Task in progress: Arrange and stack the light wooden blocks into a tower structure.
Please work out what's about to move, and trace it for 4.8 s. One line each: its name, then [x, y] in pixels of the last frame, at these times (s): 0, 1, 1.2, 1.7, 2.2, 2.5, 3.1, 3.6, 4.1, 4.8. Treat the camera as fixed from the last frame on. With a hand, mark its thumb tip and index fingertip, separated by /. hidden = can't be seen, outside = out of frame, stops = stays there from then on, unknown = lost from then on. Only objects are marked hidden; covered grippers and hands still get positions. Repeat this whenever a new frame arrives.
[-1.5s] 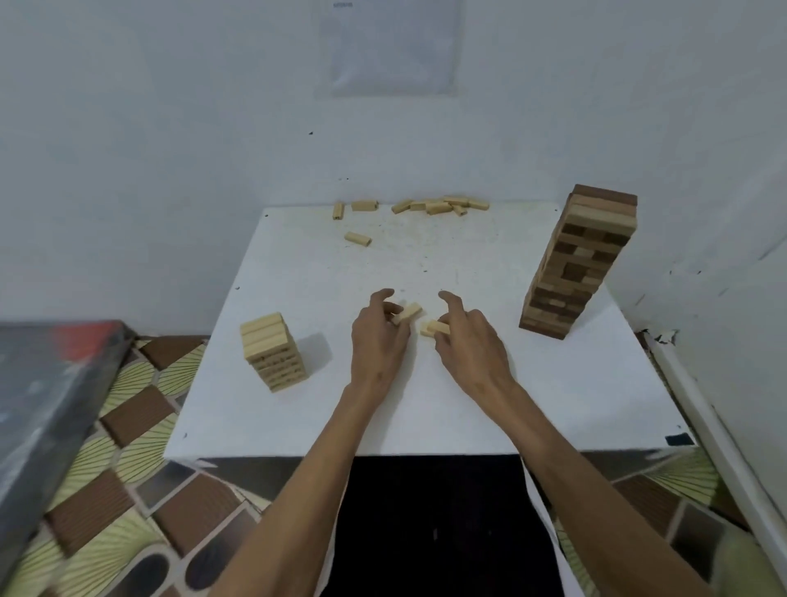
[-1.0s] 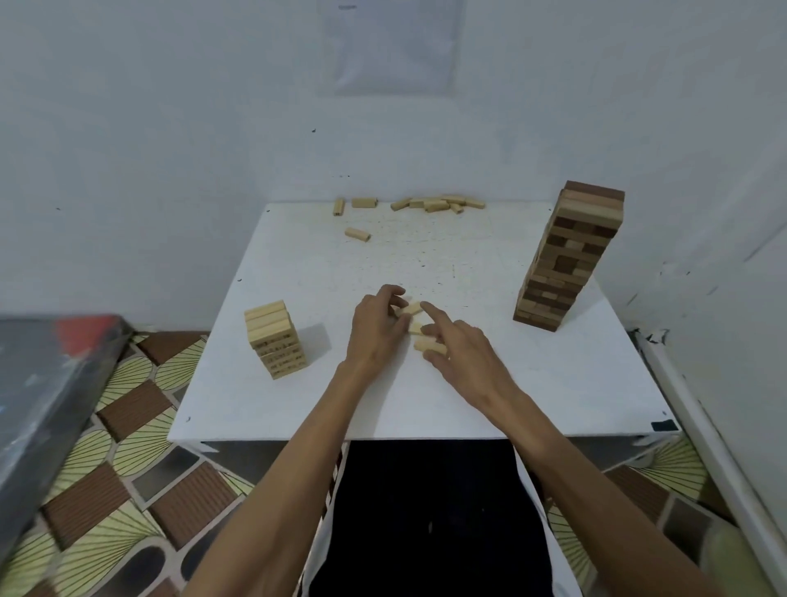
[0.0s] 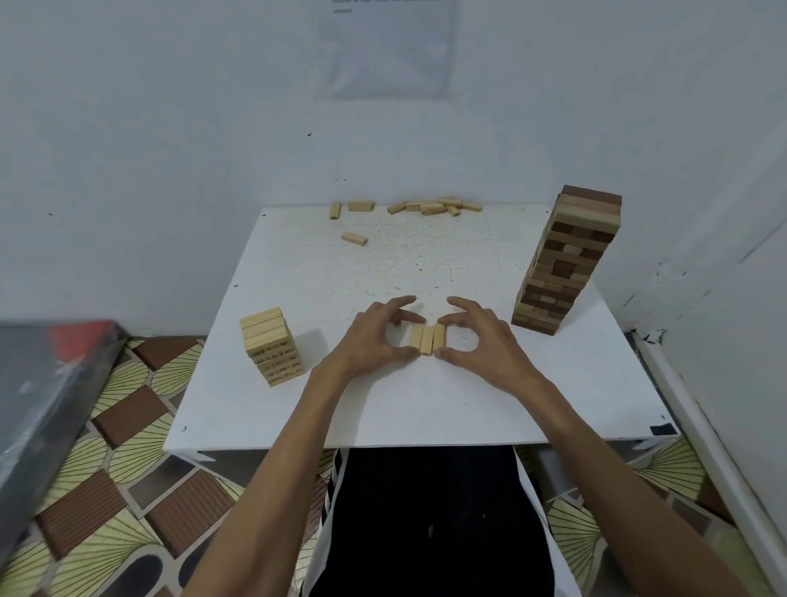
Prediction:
three light wooden blocks: [427, 338] [429, 340] [428, 341] [378, 298] [275, 302] [259, 320] stops
left hand: [418, 354]/[416, 300] [430, 354]/[424, 324] [431, 357]/[424, 328] [379, 315]/[371, 283] [278, 321]/[271, 290] [256, 340]/[252, 309] [256, 343]/[252, 313] [258, 342]/[252, 312] [262, 341]/[253, 315] [241, 288]/[250, 279]
right hand: [437, 353]/[448, 301] [431, 357]/[431, 325] [431, 360]/[429, 326] [385, 320]/[379, 285] [284, 320]/[278, 288] [268, 337]/[260, 305] [269, 337]/[261, 306] [270, 336]/[261, 303] [269, 337]/[260, 305] [289, 270]/[286, 275]

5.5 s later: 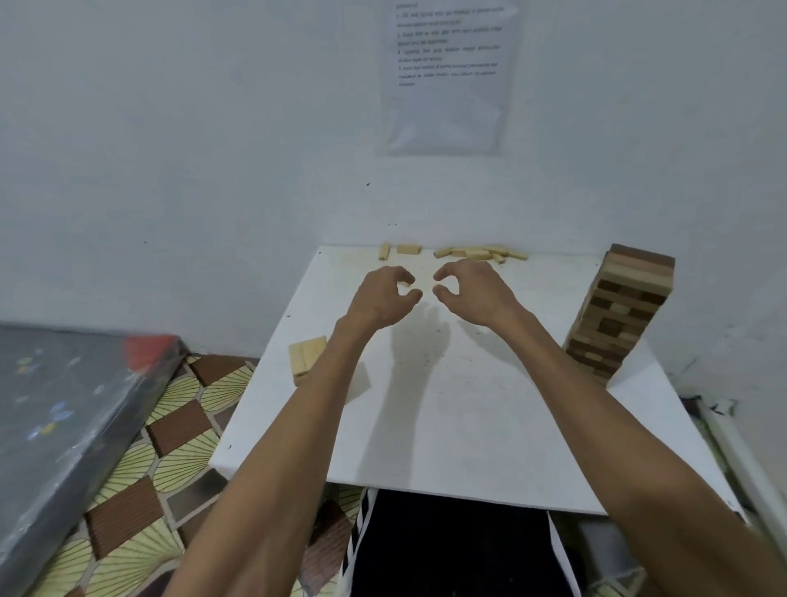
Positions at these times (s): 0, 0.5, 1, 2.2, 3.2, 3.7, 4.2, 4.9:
three light wooden blocks: [396, 275] [393, 263] [390, 253] [445, 329] [446, 361] [450, 352] [454, 353] [455, 365]
left hand: [417, 290]/[410, 279] [418, 283]/[396, 268] [397, 264]/[369, 244] [436, 334]/[412, 302] [425, 359]/[416, 337] [417, 351]/[417, 327] [456, 370]/[438, 328] [473, 390]/[432, 345]
right hand: [438, 285]/[438, 277] [428, 271]/[427, 261] [415, 258]/[409, 242] [470, 344]/[478, 303] [466, 381]/[458, 336] [464, 364]/[464, 317] [466, 373]/[467, 314] [470, 373]/[455, 334]

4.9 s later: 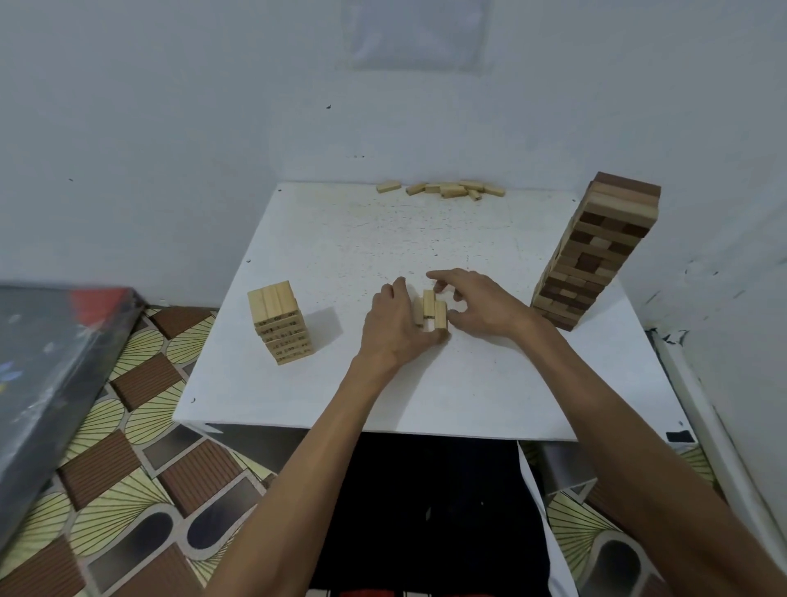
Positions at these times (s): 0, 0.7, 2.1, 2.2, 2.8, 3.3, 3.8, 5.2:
three light wooden blocks: [429, 308] [432, 310] [357, 257] [331, 258] [266, 292] [269, 297] stops
left hand: [448, 332]/[405, 288] [426, 322]/[410, 285] [351, 280]/[341, 239] [324, 281]/[314, 241] [258, 317]/[247, 272] [263, 319]/[248, 276] [264, 319]/[250, 276] [269, 333]/[250, 265]
right hand: [444, 315]/[429, 275] [442, 328]/[438, 301] [372, 274]/[362, 240] [345, 276]/[335, 239] [280, 305]/[272, 274] [284, 309]/[275, 276] [283, 312]/[276, 276] [286, 329]/[262, 263]

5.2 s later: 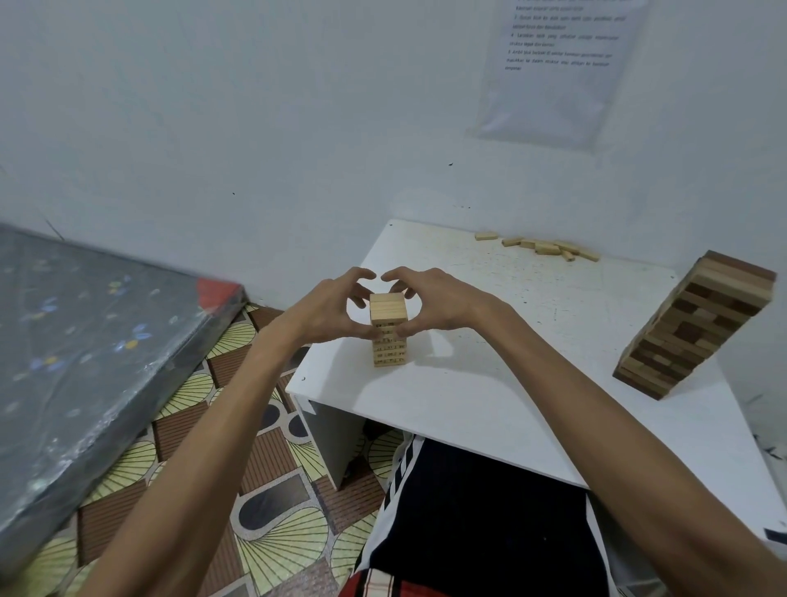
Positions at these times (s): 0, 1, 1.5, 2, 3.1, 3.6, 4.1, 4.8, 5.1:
left hand: [381, 335]/[375, 278] [344, 273]/[360, 271] [354, 275]/[373, 271] [347, 279]/[373, 272] [343, 271]/[373, 262] [379, 331]/[357, 284] [381, 322]/[357, 280] [352, 279]/[363, 268] [423, 254]/[425, 237]
right hand: [395, 334]/[385, 278] [423, 269]/[400, 272] [415, 275]/[392, 277] [419, 271]/[390, 279] [419, 267]/[392, 271] [400, 321]/[409, 277] [399, 318]/[407, 275] [430, 279]/[414, 274] [455, 261]/[450, 257]

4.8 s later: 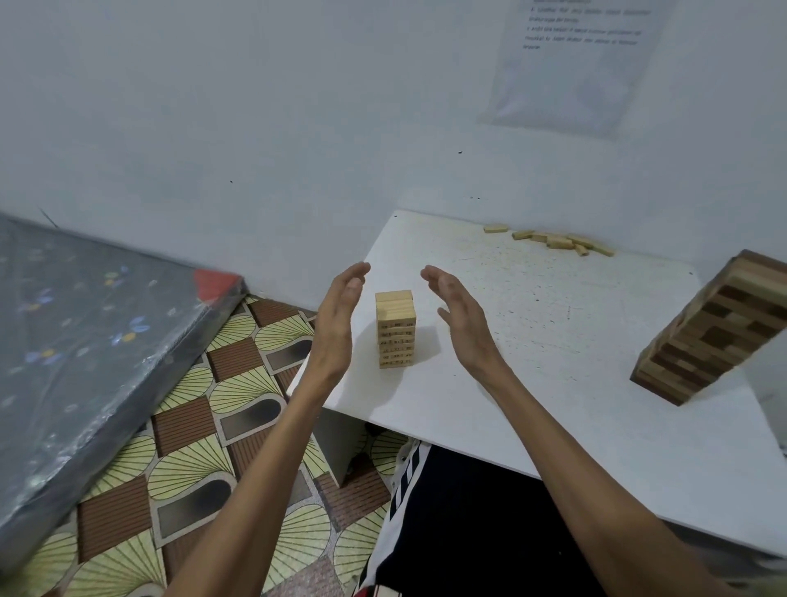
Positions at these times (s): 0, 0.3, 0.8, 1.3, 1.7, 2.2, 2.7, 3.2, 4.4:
three light wooden blocks: [523, 234] [523, 234] [523, 234] [523, 234] [524, 231] [526, 234] [533, 255] [514, 344] [522, 367]
left hand: [358, 279]/[368, 265] [435, 252]/[437, 234] [534, 251]/[530, 235] [530, 240]/[526, 225] [516, 234]/[499, 223] [520, 238]/[510, 223] [532, 260]/[515, 246] [503, 347]/[499, 338] [517, 383]/[518, 334]
right hand: [441, 279]/[423, 271] [468, 259]/[461, 254] [543, 254]/[547, 247] [552, 254]/[560, 240] [547, 243]/[543, 234] [552, 249]/[548, 221] [557, 265]/[562, 237] [549, 359]/[535, 356] [526, 385]/[528, 352]

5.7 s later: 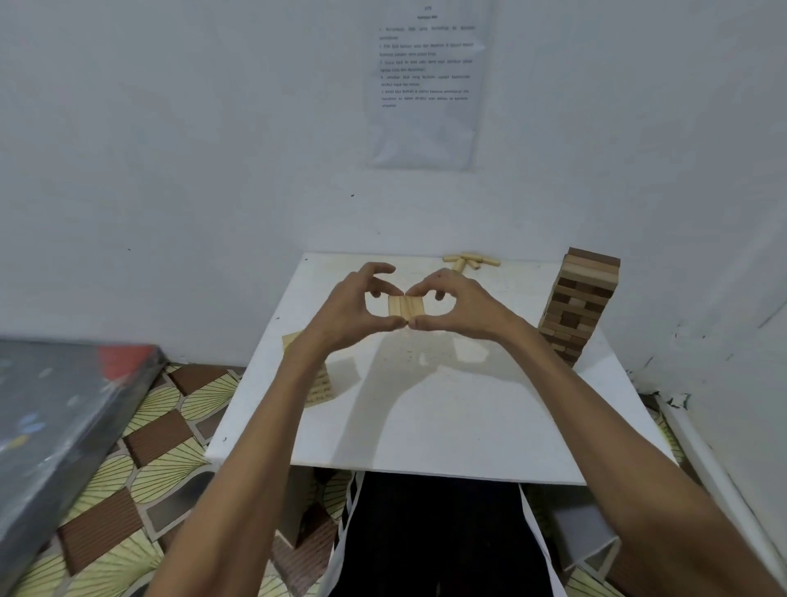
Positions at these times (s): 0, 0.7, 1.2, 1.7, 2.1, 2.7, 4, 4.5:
three light wooden blocks: [406, 308] [298, 330] [300, 338] stops
bunch of light wooden blocks: [469, 260] [469, 260] [469, 260] [469, 260] [469, 260] [469, 260] [462, 271] [454, 288]
left hand: [403, 322]/[392, 273] [296, 348]/[282, 304] [295, 356]/[282, 313] [295, 352]/[272, 307] [308, 294]/[314, 284] [434, 282]/[437, 275] [442, 268]/[444, 267] [432, 288]/[429, 284]
right hand: [410, 323]/[408, 295] [305, 344]/[299, 318] [306, 352]/[299, 326] [307, 352]/[304, 311] [338, 296]/[340, 300] [446, 279]/[450, 271] [468, 283]/[481, 278] [462, 302]/[477, 286]

